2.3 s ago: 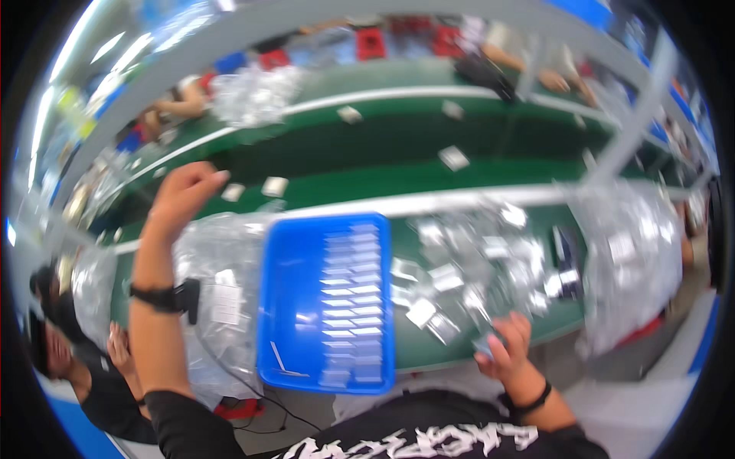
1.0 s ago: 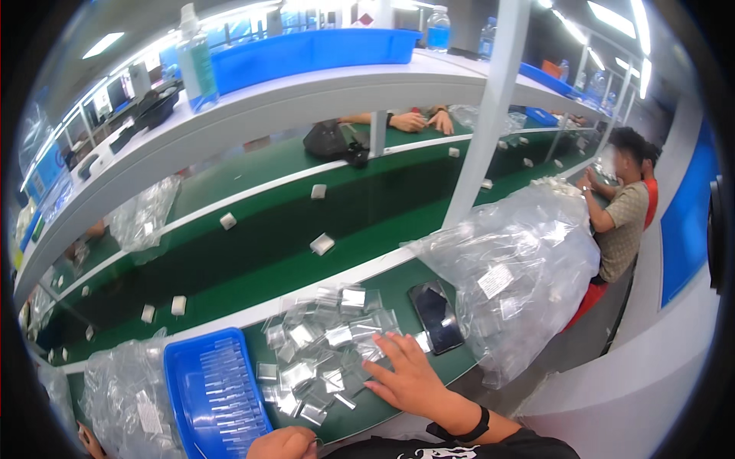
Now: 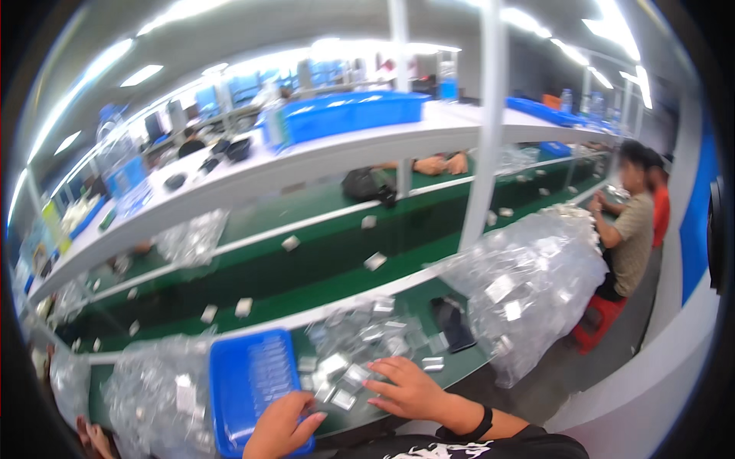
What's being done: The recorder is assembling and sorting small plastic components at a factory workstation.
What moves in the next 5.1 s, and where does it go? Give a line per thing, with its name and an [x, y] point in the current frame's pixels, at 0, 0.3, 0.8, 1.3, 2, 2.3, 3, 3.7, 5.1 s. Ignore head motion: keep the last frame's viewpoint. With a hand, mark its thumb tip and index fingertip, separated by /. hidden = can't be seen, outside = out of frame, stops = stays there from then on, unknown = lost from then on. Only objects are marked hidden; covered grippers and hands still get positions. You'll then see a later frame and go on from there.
clear plastic case: [312, 407] [331, 417] [324, 426] [265, 433] [215, 429] [231, 403] [267, 399] [286, 415] [291, 414]
white insert with translucent cap: [243, 308] [243, 308] [243, 308] [251, 303] [216, 324] [246, 401] [306, 386] [302, 405] [283, 408]
left hand: [324, 419]/[314, 405] [333, 430]/[324, 412] [324, 440]/[309, 416] [279, 440]/[259, 421] [238, 445]/[201, 413] [252, 420]/[210, 371] [278, 406]/[243, 371] [300, 427]/[286, 399] [303, 422]/[289, 402]
right hand: [373, 403]/[365, 383] [342, 431]/[332, 415] [346, 432]/[335, 418] [250, 300]/[265, 289] [218, 329]/[222, 308] [262, 422]/[239, 376] [298, 398]/[287, 383] [308, 407]/[298, 396] [310, 412]/[295, 406]

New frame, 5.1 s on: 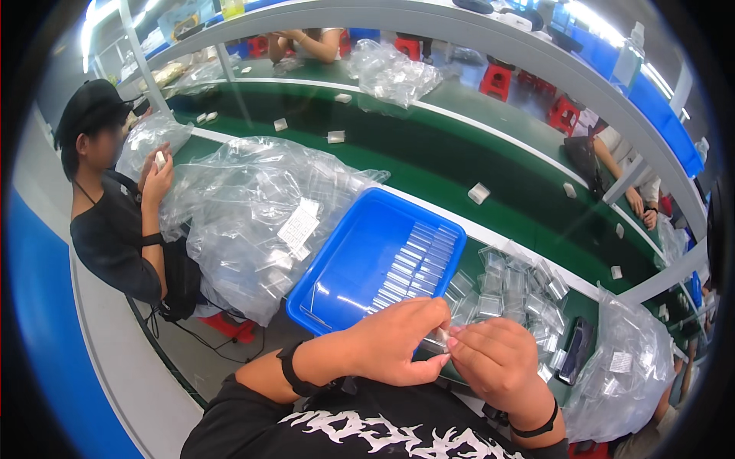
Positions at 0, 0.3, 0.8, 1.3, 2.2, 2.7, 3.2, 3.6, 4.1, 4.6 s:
clear plastic case: [434, 341] [432, 335] [432, 333] [434, 327] [420, 312] [417, 322] [430, 336] [417, 319] [419, 326] [419, 331]
white insert with translucent cap: [444, 337] [444, 334] [444, 334] [459, 327] [450, 312] [433, 320] [439, 336] [431, 318] [430, 327] [429, 331]
left hand: [439, 358]/[445, 329] [437, 354]/[441, 322] [430, 351]/[437, 320] [430, 351]/[437, 315] [421, 335]/[434, 292] [415, 337]/[428, 307] [410, 347]/[425, 336] [421, 340]/[428, 300] [419, 340]/[432, 311] [421, 344]/[432, 318]
right hand: [459, 354]/[456, 342] [457, 349]/[455, 341] [452, 350]/[451, 334] [471, 338]/[476, 295] [462, 330]/[465, 287] [447, 335]/[445, 300] [444, 351]/[442, 326] [448, 335]/[451, 293] [446, 347]/[445, 317] [447, 348]/[449, 327]

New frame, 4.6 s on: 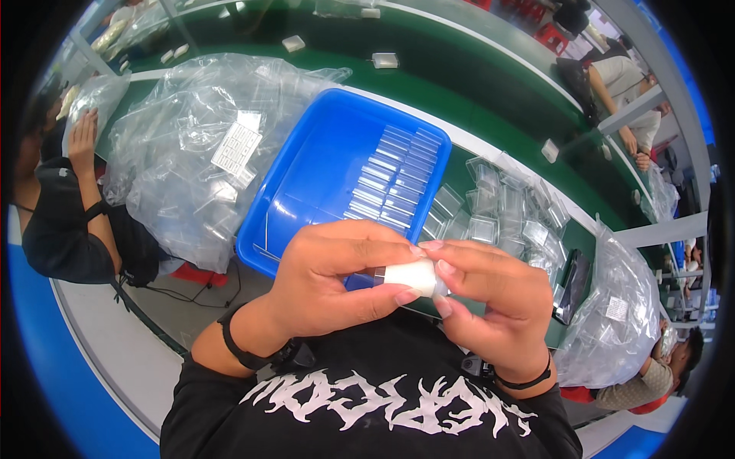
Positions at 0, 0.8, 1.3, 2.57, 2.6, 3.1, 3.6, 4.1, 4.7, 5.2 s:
clear plastic case: [400, 278] [400, 278] [429, 229] [423, 328] [424, 329] [438, 281] [430, 260] [429, 298] [430, 297] [438, 304]
white insert with translucent cap: [413, 278] [410, 279] [432, 221] [424, 324] [425, 324] [439, 276] [430, 255] [429, 293] [432, 292] [438, 299]
left hand: [403, 295]/[417, 260] [405, 296]/[418, 258] [390, 202]/[433, 212] [408, 369]/[423, 284] [410, 369]/[424, 283] [416, 324]/[428, 238] [412, 273]/[424, 218] [405, 345]/[416, 255] [405, 329]/[415, 247] [414, 326]/[421, 258]
right hand: [438, 300]/[440, 274] [431, 305]/[438, 272] [422, 260]/[470, 206] [416, 354]/[431, 288] [418, 355]/[433, 288] [430, 321]/[448, 247] [425, 287]/[446, 227] [413, 330]/[437, 264] [427, 317]/[454, 258] [436, 325]/[449, 307]

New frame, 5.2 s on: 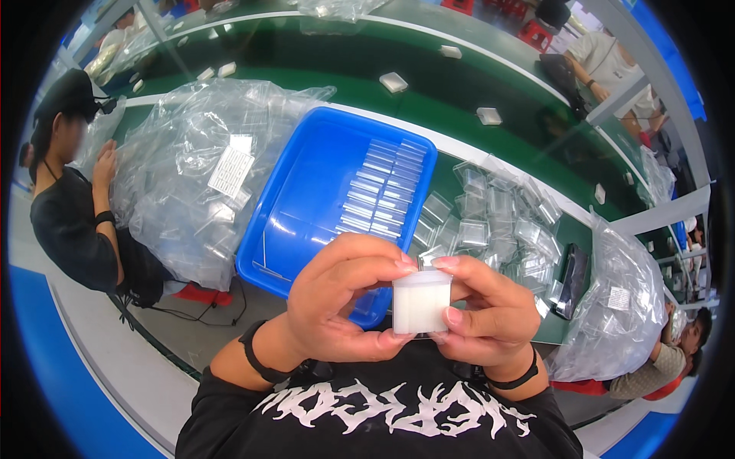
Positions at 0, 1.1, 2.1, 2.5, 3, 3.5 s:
clear plastic case: [420, 308] [429, 272] [564, 125] stops
white insert with translucent cap: [420, 303] [429, 271] [564, 125] stops
left hand: [405, 331]/[404, 265] [395, 307]/[406, 251] [359, 284]/[362, 260] [413, 277]/[419, 263] [348, 98]/[348, 86] [275, 80]/[284, 72]
right hand: [427, 329]/[437, 310] [420, 315]/[419, 257] [542, 295]/[549, 285] [533, 304]/[549, 285] [527, 300]/[555, 282] [538, 298]/[555, 287]

